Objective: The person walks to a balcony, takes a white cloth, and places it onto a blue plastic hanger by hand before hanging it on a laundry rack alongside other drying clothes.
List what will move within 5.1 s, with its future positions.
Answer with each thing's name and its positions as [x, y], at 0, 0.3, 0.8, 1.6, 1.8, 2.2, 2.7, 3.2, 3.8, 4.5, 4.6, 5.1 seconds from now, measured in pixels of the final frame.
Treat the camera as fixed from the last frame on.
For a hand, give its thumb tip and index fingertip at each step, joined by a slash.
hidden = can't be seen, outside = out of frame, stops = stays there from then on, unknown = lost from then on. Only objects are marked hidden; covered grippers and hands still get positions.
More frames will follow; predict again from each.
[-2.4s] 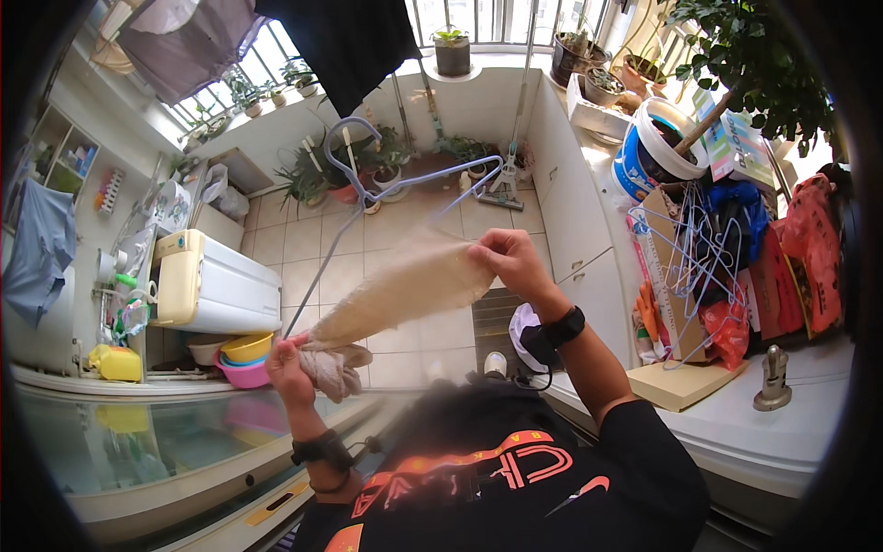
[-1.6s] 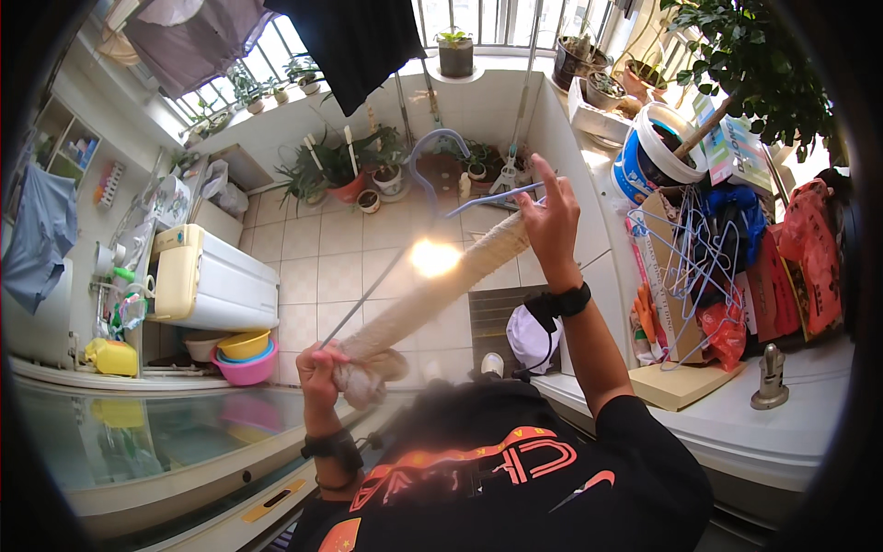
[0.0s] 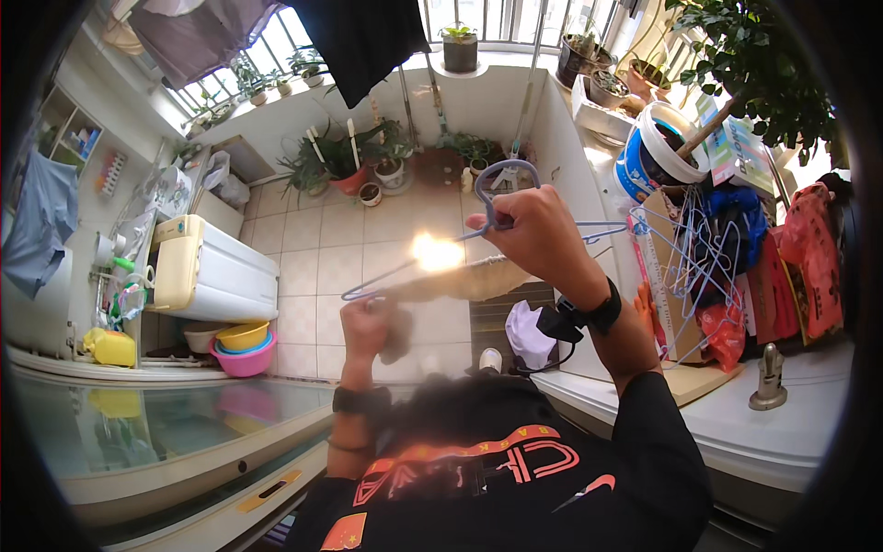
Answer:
beige towel: [462, 284] [450, 282] [471, 272] [510, 177] [584, 103] outside outside outside stops
blue plastic hanger: [483, 237] [513, 204] [479, 135] [530, 87] [593, 3] hidden hidden hidden hidden hidden hidden hidden
off-white cloth: [395, 334] [370, 341] [430, 355] [435, 284] [380, 293] hidden hidden hidden [411, 257] [450, 363] [443, 373] [397, 428]
left hand: [391, 297]/[384, 293] [375, 313]/[359, 280] [433, 323]/[438, 334] [420, 259]/[420, 235] [364, 259]/[363, 245] [318, 253]/[317, 245] [327, 217]/[324, 210] [330, 229]/[332, 223] [358, 234]/[373, 234] [419, 378]/[419, 352] [415, 380]/[416, 356] [397, 421]/[400, 400]
right hand: [474, 220]/[511, 226] [499, 197]/[532, 202] [458, 151]/[461, 135] [532, 154]/[508, 134] [588, 44]/[570, 38] outside unknown

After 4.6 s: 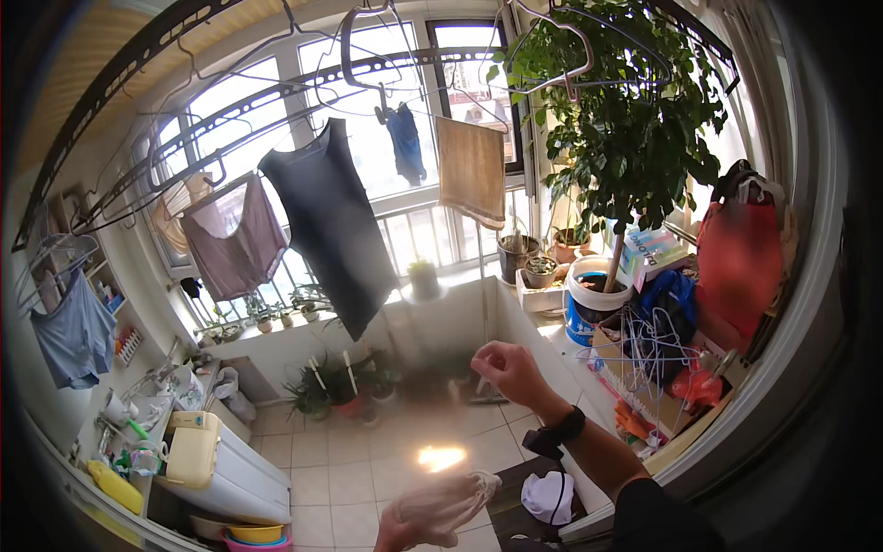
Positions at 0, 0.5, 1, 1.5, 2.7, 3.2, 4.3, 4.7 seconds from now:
off-white cloth: [448, 506] [415, 536] [410, 535] [422, 542] [433, 536] [424, 534] [452, 498] [450, 487]
blue plastic hanger: [403, 66] [403, 66] [360, 69] [374, 77] [502, 67] [502, 182] [426, 447] [479, 393]
left hand: [426, 514]/[425, 500] [414, 528]/[414, 516] [400, 530]/[400, 517] [421, 535]/[414, 522] [441, 531]/[432, 518] [440, 522]/[432, 507] [450, 507]/[433, 480] [389, 537]/[385, 528]
right hand: [473, 366]/[476, 366] [391, 67]/[400, 14] [343, 112]/[354, 76] [312, 165]/[359, 145] [506, 77]/[460, 83] [533, 300]/[494, 205] [460, 485]/[450, 481] [496, 431]/[491, 433]

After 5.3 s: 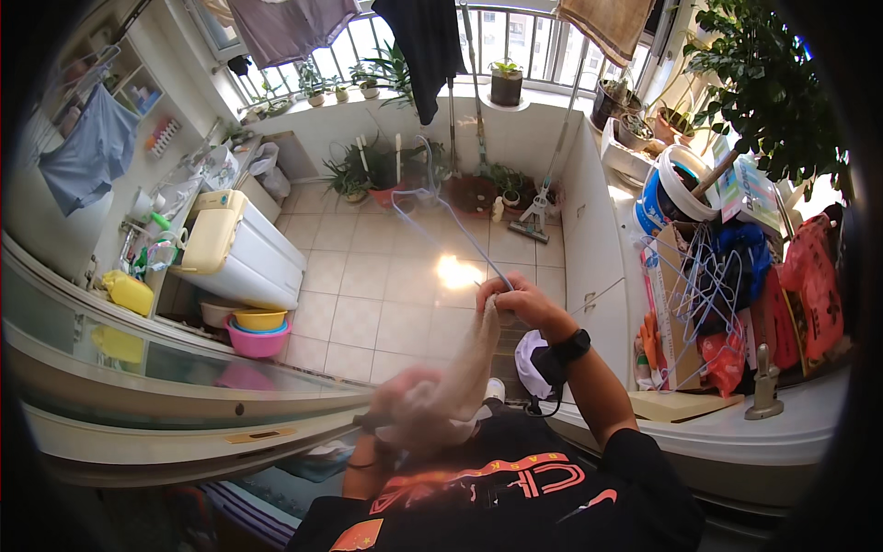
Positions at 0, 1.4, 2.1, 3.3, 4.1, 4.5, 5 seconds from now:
off-white cloth: [458, 384] [382, 340] [421, 343] [440, 372] [425, 337] [439, 380] [427, 363]
blue plastic hanger: [444, 221] [361, 333] [422, 286] [389, 329] [378, 341] [387, 336] [386, 341]
left hand: [404, 361]/[440, 362] [417, 359]/[412, 324] [381, 361]/[383, 344] [409, 362]/[411, 350] [428, 322]/[419, 280] [407, 358]/[395, 351] [380, 353]/[386, 362]
right hand: [495, 306]/[482, 309] [477, 378]/[439, 376] [509, 370]/[476, 354] [504, 403]/[514, 402] [497, 410]/[508, 403] [500, 396]/[504, 397] [504, 398]/[509, 398]

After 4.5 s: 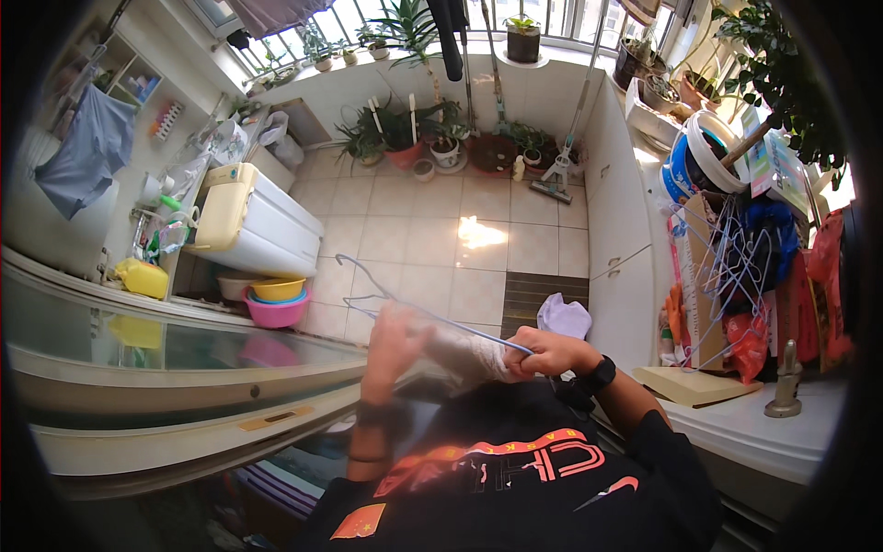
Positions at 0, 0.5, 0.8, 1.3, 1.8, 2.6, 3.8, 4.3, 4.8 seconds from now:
off-white cloth: [462, 353] [451, 334] [448, 358] [461, 348] [429, 302] [423, 304] [449, 259] [395, 166] outside
blue plastic hanger: [407, 308] [405, 315] [381, 362] [402, 310] [404, 248] [401, 253] [444, 211] [380, 34] outside
left hand: [429, 329]/[416, 321] [401, 323]/[407, 333] [398, 286]/[398, 279] [407, 326]/[405, 333] [333, 298]/[342, 304] [319, 290]/[317, 293] [339, 238]/[331, 218] [299, 212]/[283, 207] [315, 268]/[297, 261]
right hand: [526, 374]/[530, 374] [530, 376]/[536, 376] [529, 401]/[535, 397] [536, 371]/[531, 374] [542, 328]/[513, 320] [555, 308]/[542, 309] [591, 249]/[608, 249] [514, 107]/[527, 104] outside

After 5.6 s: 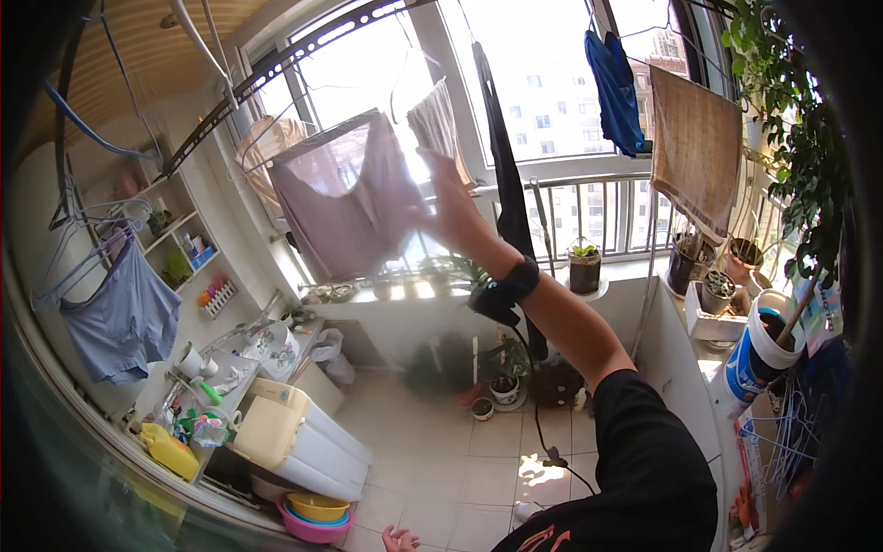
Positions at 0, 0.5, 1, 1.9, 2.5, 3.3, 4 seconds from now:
left hand: [407, 534]/[389, 525] [477, 528]/[482, 523] [547, 526]/[550, 521] [514, 542]/[517, 544] [527, 543]/[530, 540] outside outside
right hand: [412, 204]/[413, 158] [750, 429]/[752, 408] unknown

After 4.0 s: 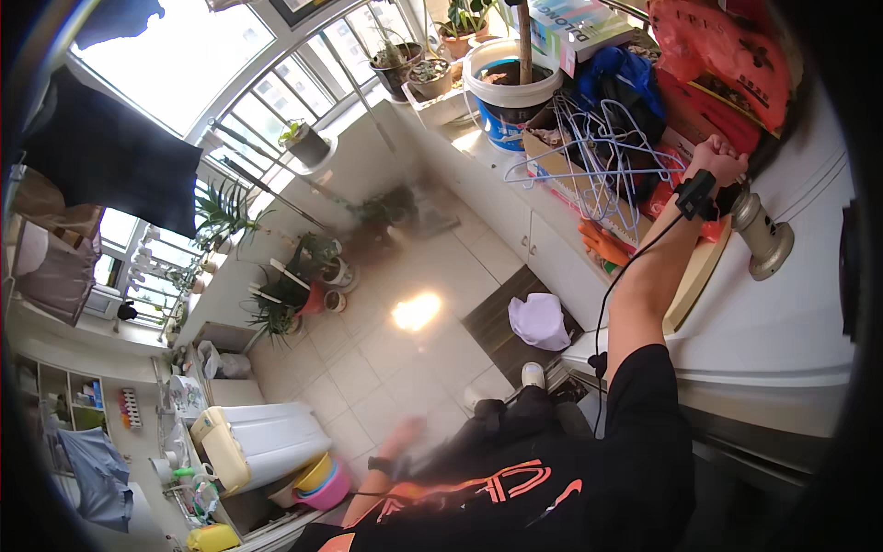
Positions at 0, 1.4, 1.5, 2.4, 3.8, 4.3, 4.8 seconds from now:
metal crank handle: [744, 204] [726, 214] [741, 209] [748, 226] hidden hidden hidden
left hand: [422, 426]/[426, 421] [430, 438]/[431, 434] [432, 432]/[434, 429] [432, 427]/[436, 428] [589, 491]/[590, 492] [575, 515]/[570, 519] [672, 450]/[671, 450]
right hand: [737, 138]/[730, 153] [701, 185]/[694, 203] [744, 139]/[738, 153] [774, 178]/[754, 189] [465, 362]/[465, 364] [466, 420]/[468, 421] [401, 506]/[399, 495]

